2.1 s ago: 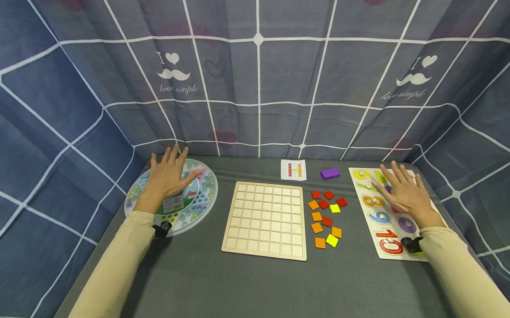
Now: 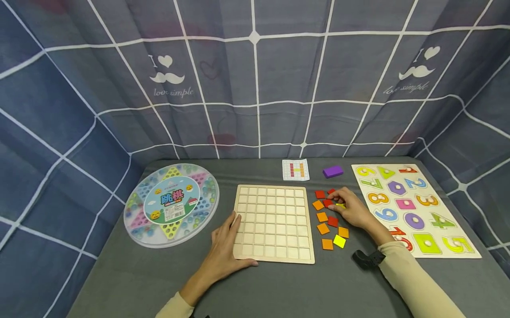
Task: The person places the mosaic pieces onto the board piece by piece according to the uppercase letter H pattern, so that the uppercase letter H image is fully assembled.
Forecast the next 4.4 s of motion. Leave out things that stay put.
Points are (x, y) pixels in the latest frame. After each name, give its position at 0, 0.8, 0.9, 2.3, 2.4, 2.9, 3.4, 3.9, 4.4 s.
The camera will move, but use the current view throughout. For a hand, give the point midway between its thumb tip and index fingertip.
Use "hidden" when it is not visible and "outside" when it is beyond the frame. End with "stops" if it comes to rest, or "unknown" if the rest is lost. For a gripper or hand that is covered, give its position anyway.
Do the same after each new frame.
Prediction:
red square mosaic tile: (328, 202) (328, 202) (328, 203) (293, 195) (280, 195) (263, 195) (261, 198) stops
right hand: (328, 204) (329, 204) (329, 204) (295, 199) (282, 198) (262, 199) stops

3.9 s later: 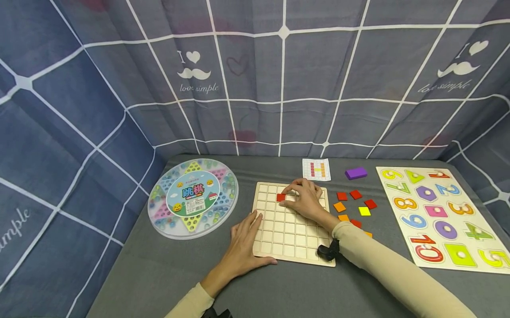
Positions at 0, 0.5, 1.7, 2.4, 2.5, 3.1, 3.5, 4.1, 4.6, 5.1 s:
red square mosaic tile: (342, 196) (342, 196) (342, 195) (342, 195) (343, 195) (343, 195) (343, 195) (341, 192) (328, 194) (290, 200)
right hand: (280, 200) (280, 200) (343, 193) (342, 195) (342, 195) (342, 196) (342, 195) (340, 193) (326, 196) (288, 202)

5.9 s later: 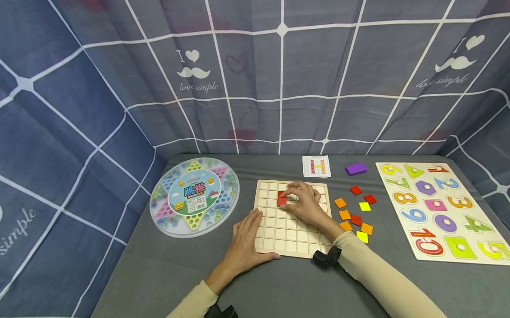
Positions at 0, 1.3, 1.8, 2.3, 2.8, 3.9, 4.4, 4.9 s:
right hand: (280, 204) (280, 206) (280, 205) (320, 193) (352, 188) (346, 194) stops

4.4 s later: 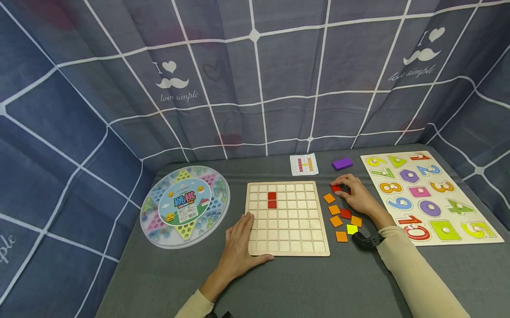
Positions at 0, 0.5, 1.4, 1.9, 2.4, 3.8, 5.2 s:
red square mosaic tile: (336, 187) (335, 187) (283, 205) (271, 211) stops
right hand: (334, 190) (334, 189) (280, 208) (267, 217) (268, 217) (267, 219) (341, 213)

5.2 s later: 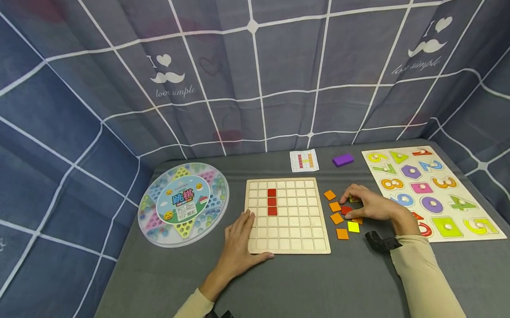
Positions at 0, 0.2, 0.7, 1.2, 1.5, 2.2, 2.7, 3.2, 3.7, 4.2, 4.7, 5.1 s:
red square mosaic tile: (347, 210) (347, 210) (345, 206) (343, 200) (341, 199) (315, 200) (276, 217) (272, 219) stops
right hand: (343, 211) (344, 211) (344, 209) (341, 203) (340, 203) (314, 206) (274, 221) (270, 223) (269, 224) (268, 224) (287, 219) (331, 191)

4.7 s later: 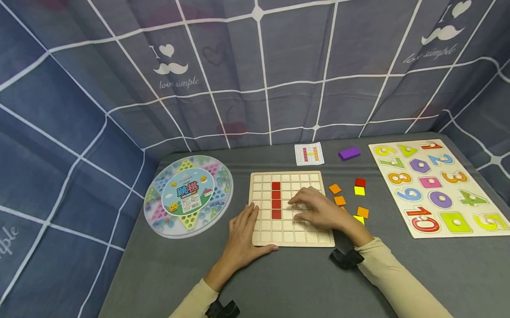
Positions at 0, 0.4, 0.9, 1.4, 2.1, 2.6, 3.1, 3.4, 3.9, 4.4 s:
red square mosaic tile: (360, 182) (359, 182) (358, 182) (345, 183) (345, 183) (345, 183) (344, 183) (334, 184) (288, 212) (276, 221)
right hand: (292, 213) (337, 185) (347, 184) (341, 183) (343, 183) (343, 184) (341, 183) (332, 185) (285, 214) (273, 227)

